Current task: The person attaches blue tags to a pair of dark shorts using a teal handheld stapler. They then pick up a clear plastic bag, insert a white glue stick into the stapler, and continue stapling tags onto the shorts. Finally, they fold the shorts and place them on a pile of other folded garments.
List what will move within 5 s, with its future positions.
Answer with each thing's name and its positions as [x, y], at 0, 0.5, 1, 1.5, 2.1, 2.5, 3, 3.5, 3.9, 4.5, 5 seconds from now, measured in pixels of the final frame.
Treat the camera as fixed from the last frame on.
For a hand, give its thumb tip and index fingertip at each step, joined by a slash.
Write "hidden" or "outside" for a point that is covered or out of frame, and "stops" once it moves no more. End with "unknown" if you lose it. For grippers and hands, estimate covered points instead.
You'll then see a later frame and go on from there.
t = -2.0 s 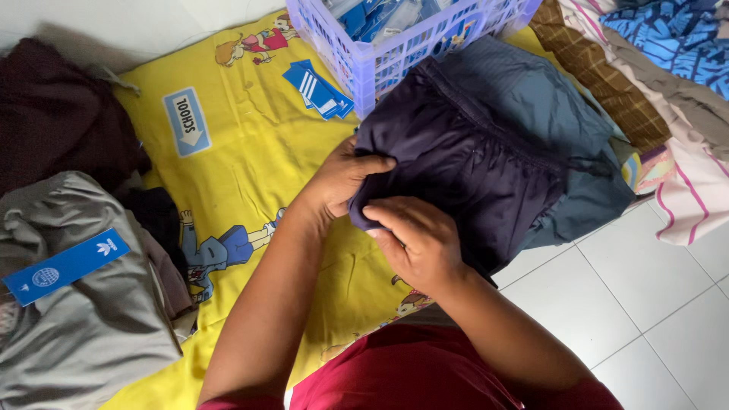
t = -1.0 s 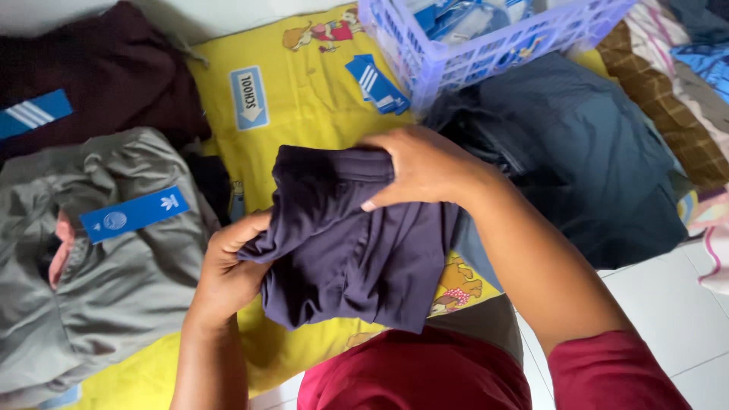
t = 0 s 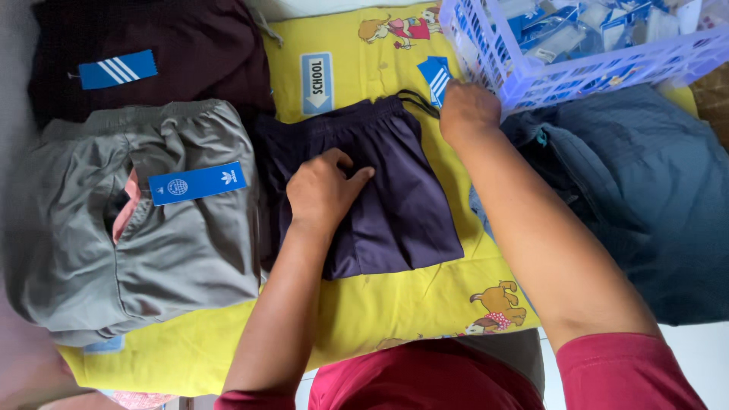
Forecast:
blue barcode hang tag: hidden hidden hidden hidden hidden hidden [394, 95] [349, 160] [397, 144] [384, 158] [388, 144]
blue barcode hang tag: hidden hidden hidden hidden hidden hidden [365, 124] [354, 109] [422, 105] [415, 105] [415, 105]
left hand: [370, 172]/[349, 169] [340, 159]/[350, 158] [358, 167]/[347, 170] [350, 163]/[338, 157] [361, 191]/[346, 175] [358, 182]/[354, 175] [351, 172]/[343, 163] [355, 177]/[334, 151] [345, 187]/[342, 162] [343, 171]/[344, 169] [347, 181]/[340, 158]
right hand: [458, 113]/[453, 98] [469, 95]/[457, 73] [456, 86]/[453, 71] [461, 89]/[452, 87] [426, 110]/[435, 91] [434, 99]/[454, 109] [409, 108]/[405, 74] [367, 162]/[360, 112] [418, 140]/[418, 93] [398, 155]/[382, 156] [405, 133]/[391, 132]

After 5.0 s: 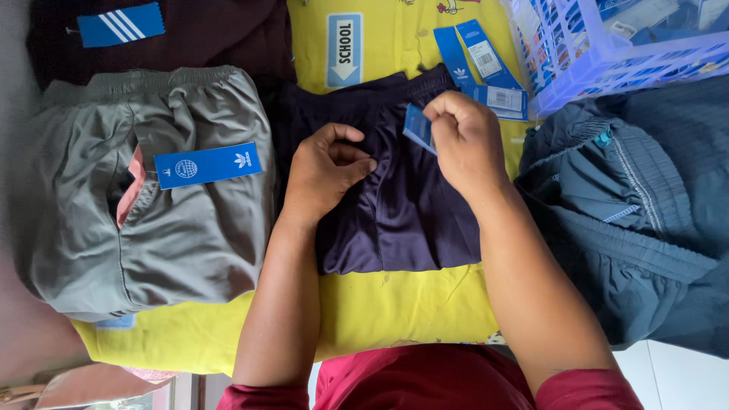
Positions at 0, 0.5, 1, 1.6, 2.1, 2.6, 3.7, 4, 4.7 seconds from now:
blue barcode hang tag: [420, 130] [402, 175] [422, 163] [418, 164] [422, 161] [418, 163] [426, 133] [433, 119] [431, 125]
left hand: [371, 168]/[364, 140] [360, 155]/[359, 138] [380, 162]/[380, 153] [378, 166]/[382, 148] [386, 177]/[379, 147] [374, 162]/[374, 134] [366, 157]/[361, 130] [381, 167]/[379, 153] [387, 150]/[386, 135]
right hand: [443, 118]/[426, 116] [400, 152]/[398, 157] [411, 139]/[408, 146] [409, 143]/[407, 152] [411, 139]/[409, 148] [413, 139]/[412, 148] [396, 164]/[415, 138] [415, 147]/[420, 134] [411, 158]/[416, 145]

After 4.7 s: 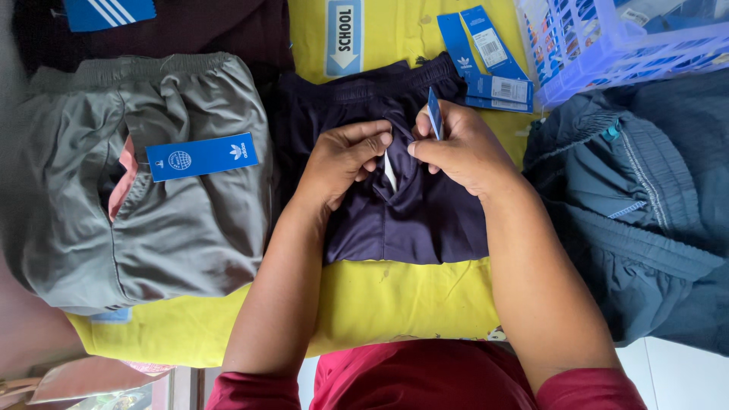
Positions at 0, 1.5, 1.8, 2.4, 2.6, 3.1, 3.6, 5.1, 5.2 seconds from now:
blue barcode hang tag: [435, 115] [435, 115] [438, 113] [438, 113] [438, 113] [437, 114] [402, 147] [398, 164] [400, 163]
left hand: [389, 140]/[388, 125] [387, 160]/[378, 118] [384, 161]/[368, 122] [381, 163]/[375, 126] [381, 164]/[379, 129] [377, 150]/[368, 119] [378, 148]/[362, 113] [370, 160]/[362, 121] [370, 161]/[362, 122]
right hand: [414, 150]/[419, 136] [417, 148]/[422, 135] [418, 147]/[424, 132] [420, 147]/[424, 131] [419, 148]/[423, 132] [419, 148]/[423, 134] [398, 146]/[403, 134] [443, 159]/[435, 149] [464, 163]/[461, 132]

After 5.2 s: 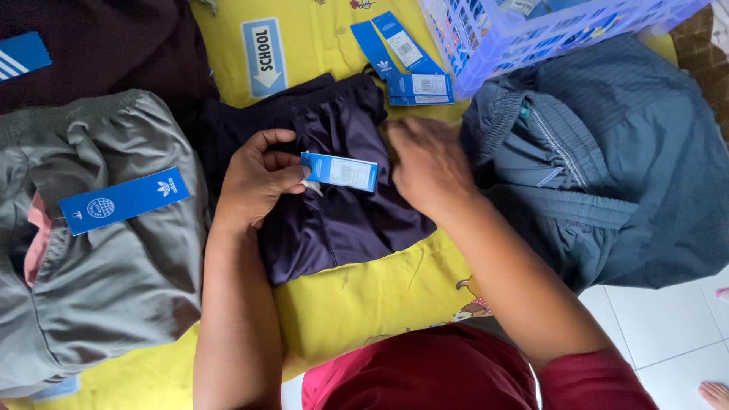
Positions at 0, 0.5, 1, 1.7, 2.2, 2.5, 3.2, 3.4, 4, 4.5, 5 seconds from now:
blue barcode hang tag: [339, 172] [343, 170] [346, 169] [351, 168] [347, 165] [339, 163] [322, 156] [323, 156] [320, 158] [319, 157] [332, 152]
teal tagging gun: hidden [477, 138] [477, 138] [455, 147] [397, 141] [368, 146] [346, 184] [349, 184] [348, 185] [353, 182] [361, 178]
grey-blue shorts: [592, 165] [605, 165] [601, 168] [514, 167] stops
left hand: [309, 175]/[295, 138] [310, 173]/[297, 137] [316, 172]/[299, 135] [318, 170]/[303, 129] [312, 166]/[295, 112] [308, 165]/[288, 106] [306, 167]/[281, 103] [307, 168]/[281, 103] [312, 170]/[267, 91] [301, 189]/[266, 91] [299, 149]/[246, 107]
right hand: [400, 161]/[390, 133] [484, 151]/[491, 105] [459, 179]/[492, 128] [450, 187]/[457, 120] [412, 152]/[375, 124] [365, 162]/[345, 127] [355, 156]/[327, 155] [359, 158]/[330, 155] [353, 162]/[340, 157] [355, 165]/[350, 155] [355, 160]/[355, 150]

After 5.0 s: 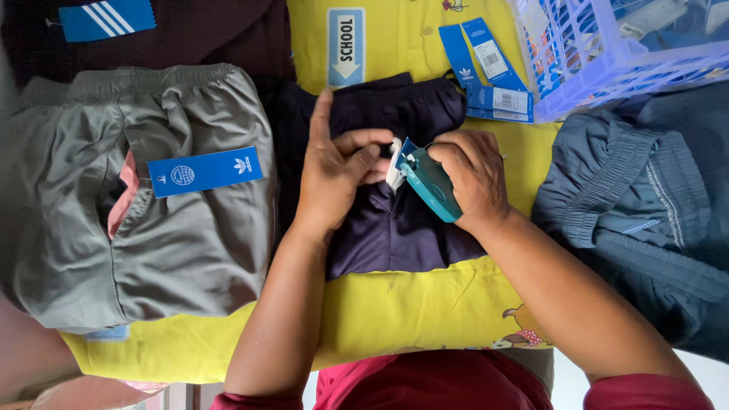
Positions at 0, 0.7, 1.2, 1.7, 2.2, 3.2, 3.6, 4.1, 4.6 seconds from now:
blue barcode hang tag: [407, 154] [412, 168] [411, 167] [411, 168] [413, 169] [407, 161] [409, 177] [402, 149] [411, 151]
teal tagging gun: [432, 186] [441, 196] [442, 192] [444, 193] [446, 195] [437, 173] [435, 171] [416, 191] [418, 196]
left hand: [376, 146]/[328, 95] [402, 174]/[369, 95] [404, 175]/[376, 94] [404, 180]/[381, 99] [406, 181]/[385, 99] [399, 154]/[359, 85] [390, 151]/[359, 91] [391, 160]/[399, 121] [393, 157]/[413, 146]
right hand: [428, 166]/[431, 156] [420, 170]/[425, 168] [427, 174]/[428, 169] [425, 180]/[434, 179] [420, 174]/[426, 181] [414, 186]/[414, 140] [438, 213]/[416, 144] [430, 176]/[423, 161] [426, 170]/[423, 160]

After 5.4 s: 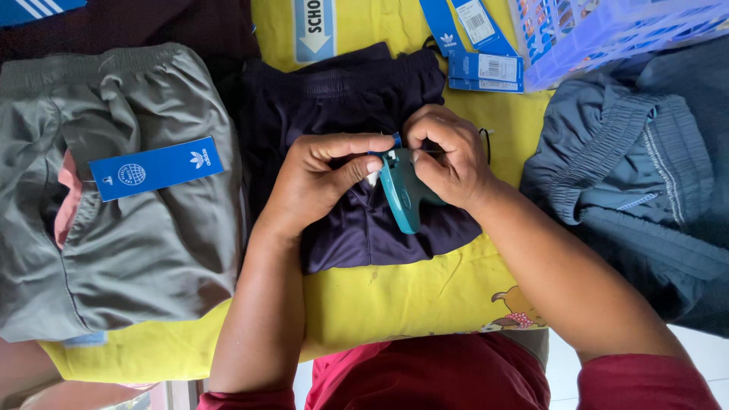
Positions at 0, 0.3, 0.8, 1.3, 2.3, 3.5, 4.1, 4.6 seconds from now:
blue barcode hang tag: [394, 140] [396, 138] [391, 136] [387, 162] [390, 175] [375, 126] [382, 127] [377, 132]
teal tagging gun: [404, 188] [404, 186] [403, 181] [427, 164] [437, 176] [402, 166] [403, 174] [395, 180]
left hand: [383, 165]/[390, 139] [385, 160]/[392, 140] [373, 147]/[380, 108] [349, 131]/[327, 74] [383, 169]/[358, 75] [356, 136]/[336, 87] [370, 152]/[364, 146] [366, 152]/[362, 148]
right hand: [412, 150]/[414, 152] [414, 149]/[415, 148] [422, 200]/[422, 161] [416, 168]/[406, 155] [405, 175]/[408, 167] [398, 156]/[411, 135] [404, 157]/[404, 109] [391, 168]/[392, 122]

